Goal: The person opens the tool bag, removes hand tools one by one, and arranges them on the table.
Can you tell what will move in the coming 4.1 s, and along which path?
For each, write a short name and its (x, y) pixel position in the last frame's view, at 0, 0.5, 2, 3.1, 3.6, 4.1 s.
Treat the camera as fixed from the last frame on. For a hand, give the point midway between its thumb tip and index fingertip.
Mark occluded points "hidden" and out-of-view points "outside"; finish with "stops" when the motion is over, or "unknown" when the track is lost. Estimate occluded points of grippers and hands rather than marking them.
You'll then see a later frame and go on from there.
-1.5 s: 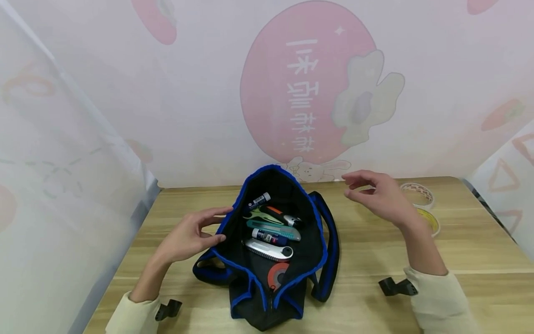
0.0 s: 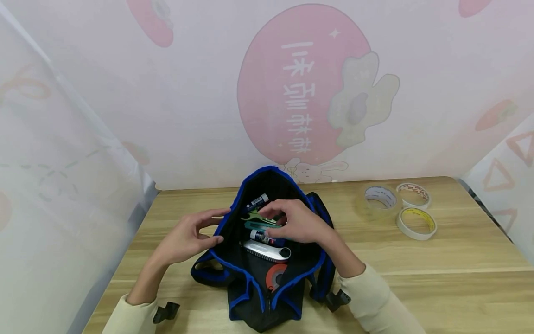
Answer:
silver utility knife: (266, 251) (266, 251) (265, 256) (267, 254) (266, 245) (283, 215)
right hand: (253, 223) (250, 234) (247, 254) (249, 252) (249, 244) (270, 217)

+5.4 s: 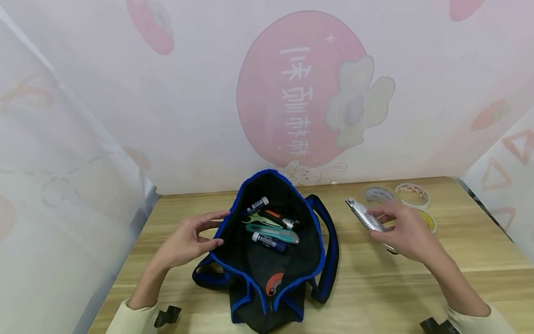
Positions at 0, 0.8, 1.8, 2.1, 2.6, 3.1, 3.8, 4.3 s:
silver utility knife: (371, 225) (373, 246) (371, 255) stops
right hand: (356, 224) (356, 243) (352, 251) (347, 243) (326, 226) (297, 214) (256, 225) (253, 239)

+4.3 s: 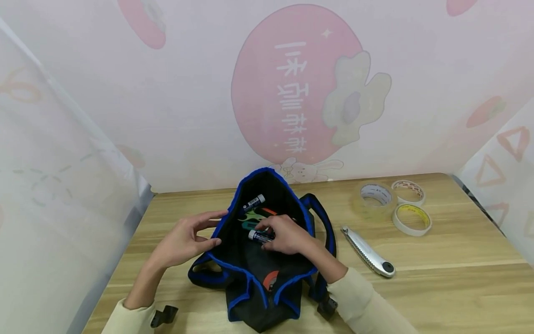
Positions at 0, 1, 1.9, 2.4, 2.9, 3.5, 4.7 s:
blue glue stick with white end: (264, 238) (260, 232) (313, 201) (343, 203) (361, 212) (359, 222) (358, 228)
right hand: (249, 237) (246, 231) (299, 201) (328, 202) (346, 211) (344, 220) (344, 226)

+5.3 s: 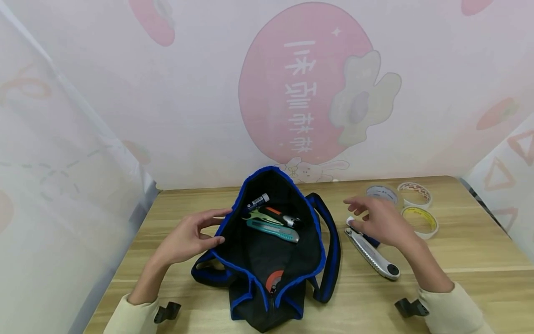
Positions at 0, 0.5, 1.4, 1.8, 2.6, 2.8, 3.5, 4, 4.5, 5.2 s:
blue glue stick with white end: (257, 202) (257, 202) (257, 202) (257, 202) (257, 206) (256, 207) (257, 221) (260, 222) (261, 217) (285, 216)
right hand: (335, 212) (308, 202) (253, 208) (247, 208) (242, 212) (242, 212) (244, 220) (243, 222) (251, 216) (277, 216)

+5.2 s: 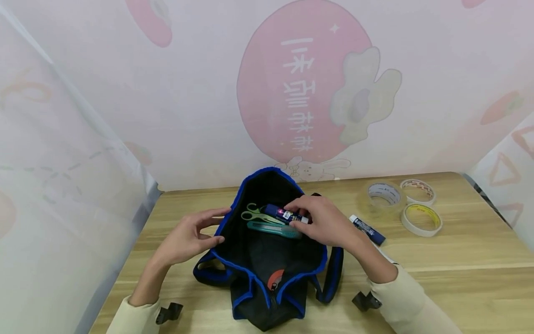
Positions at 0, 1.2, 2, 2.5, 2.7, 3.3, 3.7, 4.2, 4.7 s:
blue glue stick with white end: (286, 216) (362, 208) (374, 216) (376, 223) stops
right hand: (277, 216) (350, 210) (361, 219) (363, 221) (362, 222) (352, 213) (339, 209) (313, 207) (281, 213)

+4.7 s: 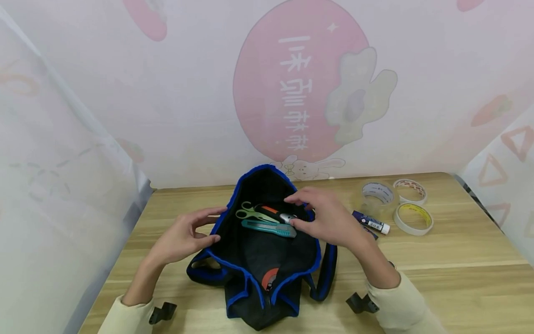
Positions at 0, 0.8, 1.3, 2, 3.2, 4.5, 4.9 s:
red tape roll: (271, 279) (271, 279) (271, 279) (271, 281) (268, 265) (289, 241) (313, 234)
right hand: (277, 211) (251, 236) (251, 243) (252, 258) (250, 250) (275, 231) (300, 225)

